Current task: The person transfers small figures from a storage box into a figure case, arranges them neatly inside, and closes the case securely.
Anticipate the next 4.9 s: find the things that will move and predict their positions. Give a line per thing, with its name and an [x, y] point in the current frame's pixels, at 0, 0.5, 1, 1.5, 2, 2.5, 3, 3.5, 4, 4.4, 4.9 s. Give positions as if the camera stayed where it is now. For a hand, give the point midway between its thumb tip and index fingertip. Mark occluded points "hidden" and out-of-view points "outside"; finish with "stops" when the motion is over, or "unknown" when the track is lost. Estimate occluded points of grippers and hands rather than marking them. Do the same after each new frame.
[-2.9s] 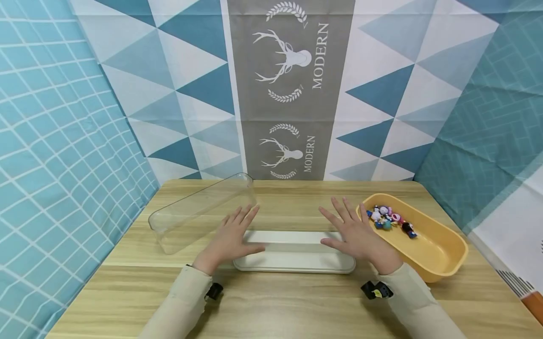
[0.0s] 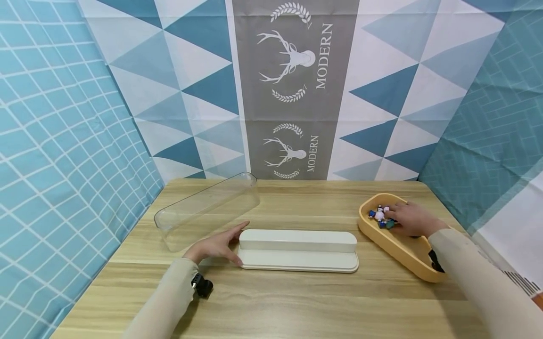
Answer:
small figure with teal hat: [387, 224] [387, 222] [391, 210] [388, 197] [388, 192] [383, 195] [374, 197] [362, 198] [350, 198] [337, 199] [323, 206]
right hand: [387, 229] [387, 226] [386, 214] [385, 200] [387, 191] [381, 196] [373, 196] [359, 196] [346, 195] [333, 199] [318, 207]

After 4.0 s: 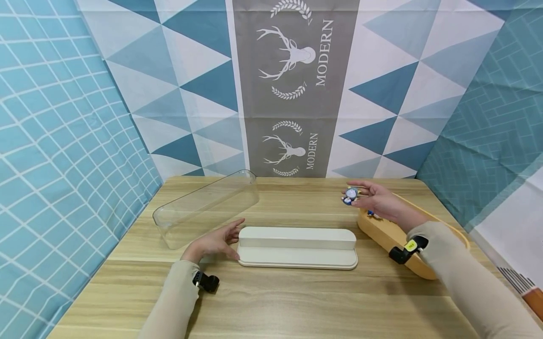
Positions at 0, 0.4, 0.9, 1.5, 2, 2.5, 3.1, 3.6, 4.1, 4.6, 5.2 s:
small figure with teal hat: [350, 196] [338, 197] [323, 204] [307, 217] [295, 225] [285, 229] [277, 233] [269, 240] [266, 245] [263, 247] [260, 249]
right hand: [345, 193] [333, 197] [318, 205] [301, 219] [289, 225] [279, 231] [270, 235] [262, 244] [258, 247] [256, 246] [253, 245]

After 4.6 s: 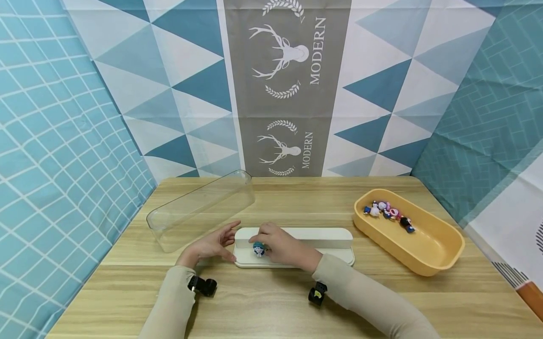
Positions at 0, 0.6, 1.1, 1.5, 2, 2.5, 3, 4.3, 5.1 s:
right hand: [252, 248] [249, 246] [250, 246] [250, 245] [254, 246] [260, 250] [270, 245] [310, 207] [345, 196]

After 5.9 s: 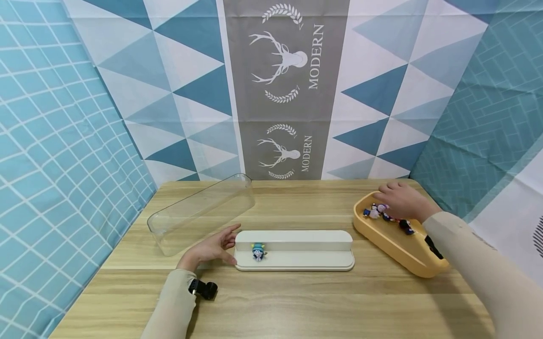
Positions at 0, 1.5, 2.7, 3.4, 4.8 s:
small figure with black and red hat: [406, 226] [403, 225] [406, 215] [404, 197] [381, 190]
right hand: [376, 205] [400, 226] [405, 217] [403, 202] [375, 195]

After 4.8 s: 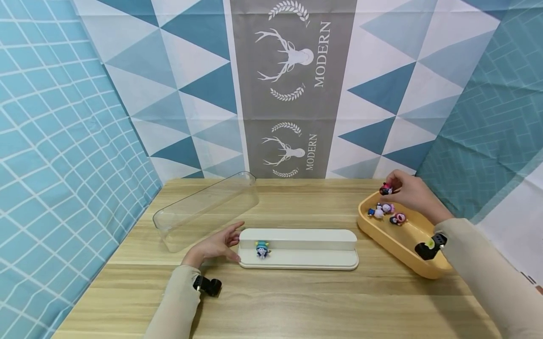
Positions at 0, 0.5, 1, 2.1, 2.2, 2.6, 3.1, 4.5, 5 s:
small figure with black and red hat: [387, 189] [372, 190] [365, 190] [328, 207] [326, 210] [316, 223] [304, 235] [286, 249] [281, 250]
right hand: [381, 195] [368, 194] [359, 194] [323, 211] [320, 213] [310, 227] [297, 238] [272, 256] [269, 257]

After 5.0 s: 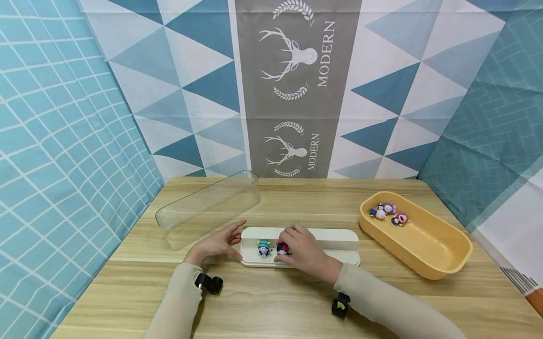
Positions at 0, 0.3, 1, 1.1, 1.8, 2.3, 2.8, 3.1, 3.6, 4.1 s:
right hand: [271, 256] [273, 256] [273, 254] [274, 254] [292, 244] [313, 234] [329, 223] [343, 217] [361, 207] [374, 212]

